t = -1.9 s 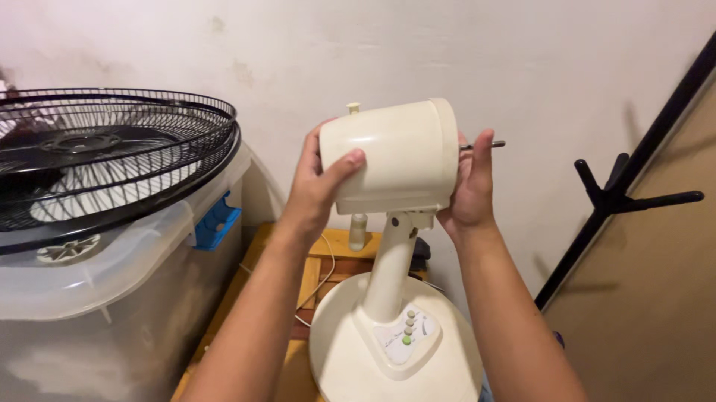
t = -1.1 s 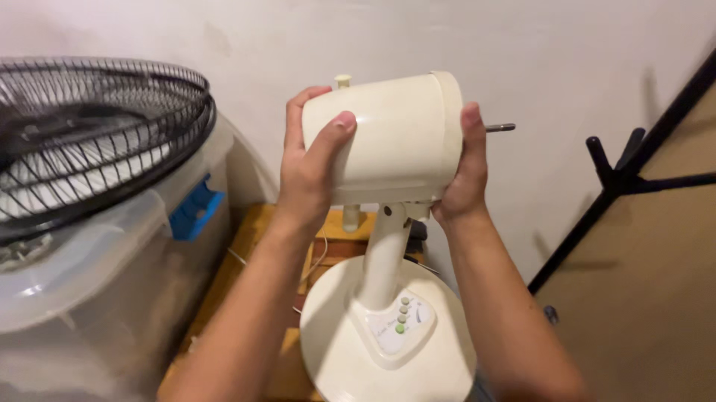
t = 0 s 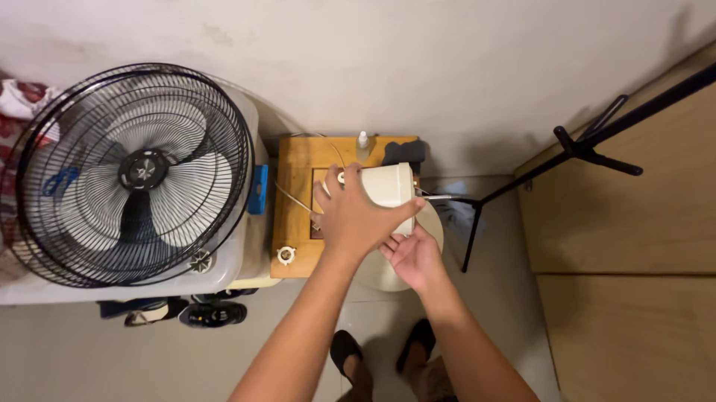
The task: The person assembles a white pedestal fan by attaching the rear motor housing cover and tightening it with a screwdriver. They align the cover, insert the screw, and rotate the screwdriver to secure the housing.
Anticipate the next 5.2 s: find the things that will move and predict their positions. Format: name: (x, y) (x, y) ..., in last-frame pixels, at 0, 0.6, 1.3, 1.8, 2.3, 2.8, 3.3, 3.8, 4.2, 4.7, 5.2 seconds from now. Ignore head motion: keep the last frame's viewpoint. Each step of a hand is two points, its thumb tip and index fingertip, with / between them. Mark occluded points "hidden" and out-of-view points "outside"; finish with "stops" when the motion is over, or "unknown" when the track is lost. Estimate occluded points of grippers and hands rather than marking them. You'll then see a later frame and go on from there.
white fan body with base: (386, 195) (378, 196) (381, 202) (361, 202) (364, 207) (369, 208) (369, 205) (371, 198) (366, 198) (368, 206) (368, 206)
left hand: (423, 208)/(356, 168) (411, 200)/(363, 165) (427, 216)/(329, 173) (378, 206)/(301, 188) (357, 186)/(336, 186) (357, 183)/(325, 196) (358, 180)/(329, 188) (360, 177)/(326, 187) (373, 189)/(323, 188) (388, 229)/(381, 237) (387, 226)/(394, 242)
right hand: (414, 219)/(390, 216) (402, 229)/(384, 229) (447, 178)/(430, 161) (398, 220)/(395, 163) (392, 220)/(396, 163) (391, 216)/(407, 162) (392, 212)/(401, 168) (399, 210)/(401, 166) (399, 202)/(397, 165) (402, 178)/(398, 173) (403, 176)/(399, 171)

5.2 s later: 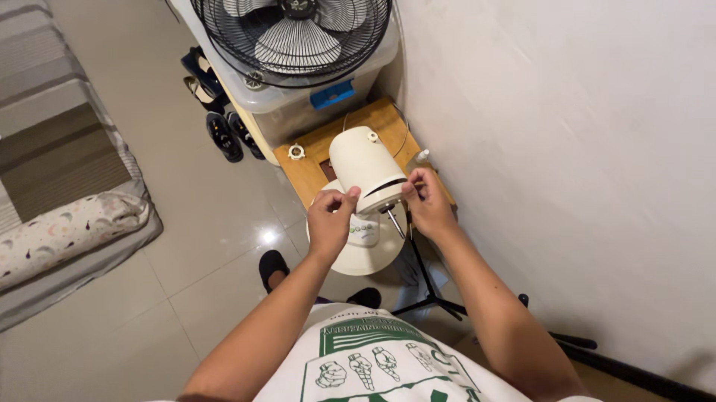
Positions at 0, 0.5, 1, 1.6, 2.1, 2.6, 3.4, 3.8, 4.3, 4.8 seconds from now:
white fan body with base: (364, 176) (364, 176) (364, 176) (364, 176) (378, 195) (409, 224) (416, 248) (401, 247) (385, 206) (393, 164)
round vented white motor cover: (383, 200) (381, 200) (389, 215) (422, 267) (411, 269) (369, 247) (371, 258) (363, 252) (356, 229) (358, 194)
white power cord with plug: (345, 121) (345, 121) (345, 121) (345, 121) (345, 121) (336, 156) (347, 144) (371, 118) (380, 98) (359, 123)
left hand: (357, 193)/(351, 210) (356, 192)/(349, 213) (363, 204)/(352, 210) (353, 217)/(356, 201) (306, 226)/(307, 226) (345, 185)/(340, 188) (363, 131)/(358, 130) (390, 89)/(384, 91) (386, 117)/(389, 106) (333, 167)/(332, 167)
right hand: (405, 184)/(408, 182) (404, 185)/(411, 182) (414, 198)/(410, 189) (404, 216)/(404, 211) (387, 232)/(391, 215) (324, 236)/(333, 221) (337, 230)/(346, 218) (342, 227)/(351, 216) (362, 215)/(372, 206) (373, 175)/(386, 173)

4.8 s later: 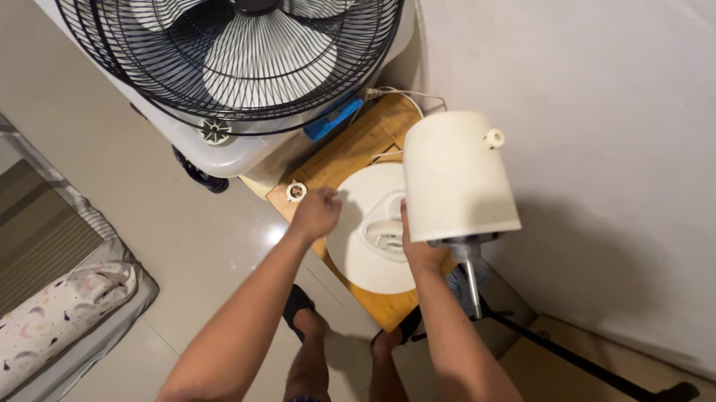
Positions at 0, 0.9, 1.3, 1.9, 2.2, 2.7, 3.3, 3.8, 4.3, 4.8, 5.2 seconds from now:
white fan body with base: (442, 195) (437, 178) (433, 162) stops
round vented white motor cover: (386, 236) (406, 269) (464, 291) (467, 281) (461, 267) (463, 244) (462, 228) (468, 234) (466, 235) (459, 228) (460, 224)
left hand: (341, 199)/(338, 195) (352, 258)/(338, 213) (396, 291)/(388, 266) (449, 306)/(427, 271) (442, 298)/(427, 262) (428, 260)/(423, 228) (433, 247)/(421, 217) (438, 251)/(427, 224) (431, 246)/(422, 220) (426, 256)/(417, 233) (427, 256)/(409, 243)
right hand: (403, 205)/(419, 197) (405, 219)/(437, 221) (515, 266)/(484, 272) (496, 286)/(491, 263) (479, 277)/(488, 243) (479, 256)/(497, 229) (485, 241)/(497, 215) (488, 245)/(501, 220) (487, 251)/(503, 223) (479, 251)/(489, 212) (482, 248)/(483, 224)

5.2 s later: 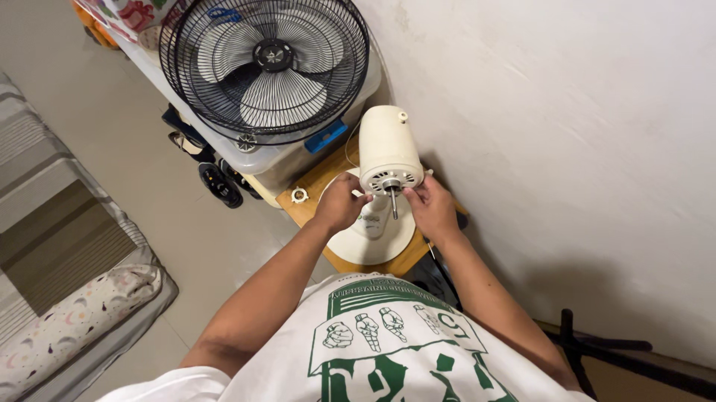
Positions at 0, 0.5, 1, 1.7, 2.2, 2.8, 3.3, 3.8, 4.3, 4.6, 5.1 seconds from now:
left hand: (372, 199)/(363, 193) (371, 201)/(362, 178) (407, 137)/(384, 137) (401, 140)/(377, 131) (377, 180)/(369, 164) (371, 196)/(364, 195) stops
right hand: (406, 191)/(407, 178) (401, 198)/(401, 182) (403, 183)/(417, 152) (406, 181)/(416, 149) (406, 188)/(417, 170) (409, 189)/(419, 173) (404, 178)/(408, 159) (403, 181)/(407, 161) (406, 181)/(410, 163) (405, 180)/(408, 161) (413, 182)/(416, 151)

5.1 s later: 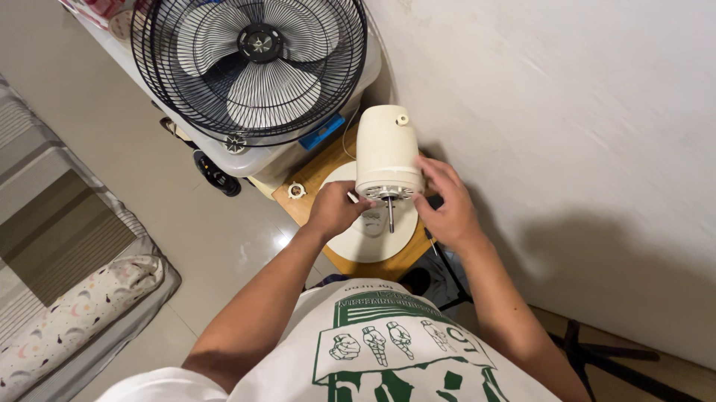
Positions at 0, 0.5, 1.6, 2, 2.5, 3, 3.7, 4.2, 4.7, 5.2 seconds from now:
round vented white motor cover: (389, 186) (391, 186) (390, 185) (392, 183) (390, 183) (388, 181) (387, 180) (393, 176) stops
left hand: (373, 206)/(361, 202) (376, 212)/(364, 195) (409, 151)/(364, 105) (407, 149)/(362, 104) (405, 144)/(360, 101) (405, 138)/(363, 106) (367, 197)/(357, 113) (369, 193)/(361, 111) (373, 183)/(362, 106) (381, 180)/(359, 112)
right hand: (415, 194)/(418, 159) (412, 197)/(410, 177) (398, 198)/(413, 166) (371, 205)/(421, 162) (370, 203)/(418, 162) (375, 199)/(405, 178) (398, 197)/(417, 128) (404, 189)/(421, 126) (408, 183)/(422, 117) (414, 168)/(423, 121)

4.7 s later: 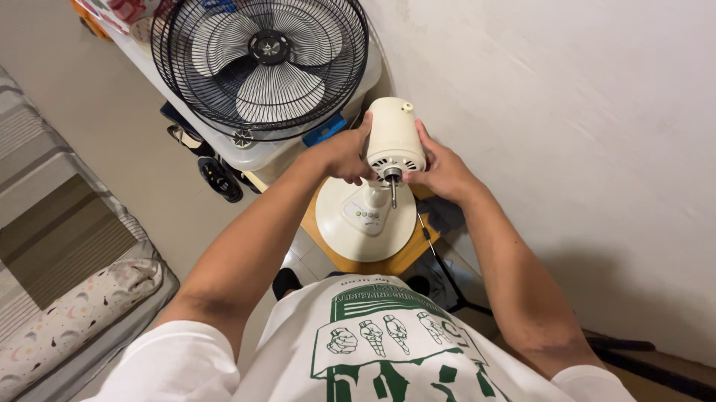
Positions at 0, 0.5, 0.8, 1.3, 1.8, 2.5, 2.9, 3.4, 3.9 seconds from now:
white fan body with base: (393, 143) (390, 147) (379, 197) (378, 201) (379, 198) (384, 179) stops
round vented white motor cover: (395, 165) (393, 170) (394, 169) (393, 174) (395, 169) (378, 174) stops
left hand: (373, 179)/(364, 109) (381, 174)/(361, 114) (389, 159)/(360, 113) (383, 166)/(356, 117) (372, 189)/(363, 113) (304, 186)/(301, 169) (280, 206)/(280, 201) (288, 185)/(288, 187) (290, 183)/(288, 181)
right hand: (405, 181)/(419, 121) (411, 167)/(419, 126) (413, 153)/(420, 122) (412, 157)/(419, 126) (405, 187)/(422, 127) (402, 207)/(410, 183) (316, 223)/(319, 220) (296, 181)/(298, 183) (295, 181)/(301, 183)

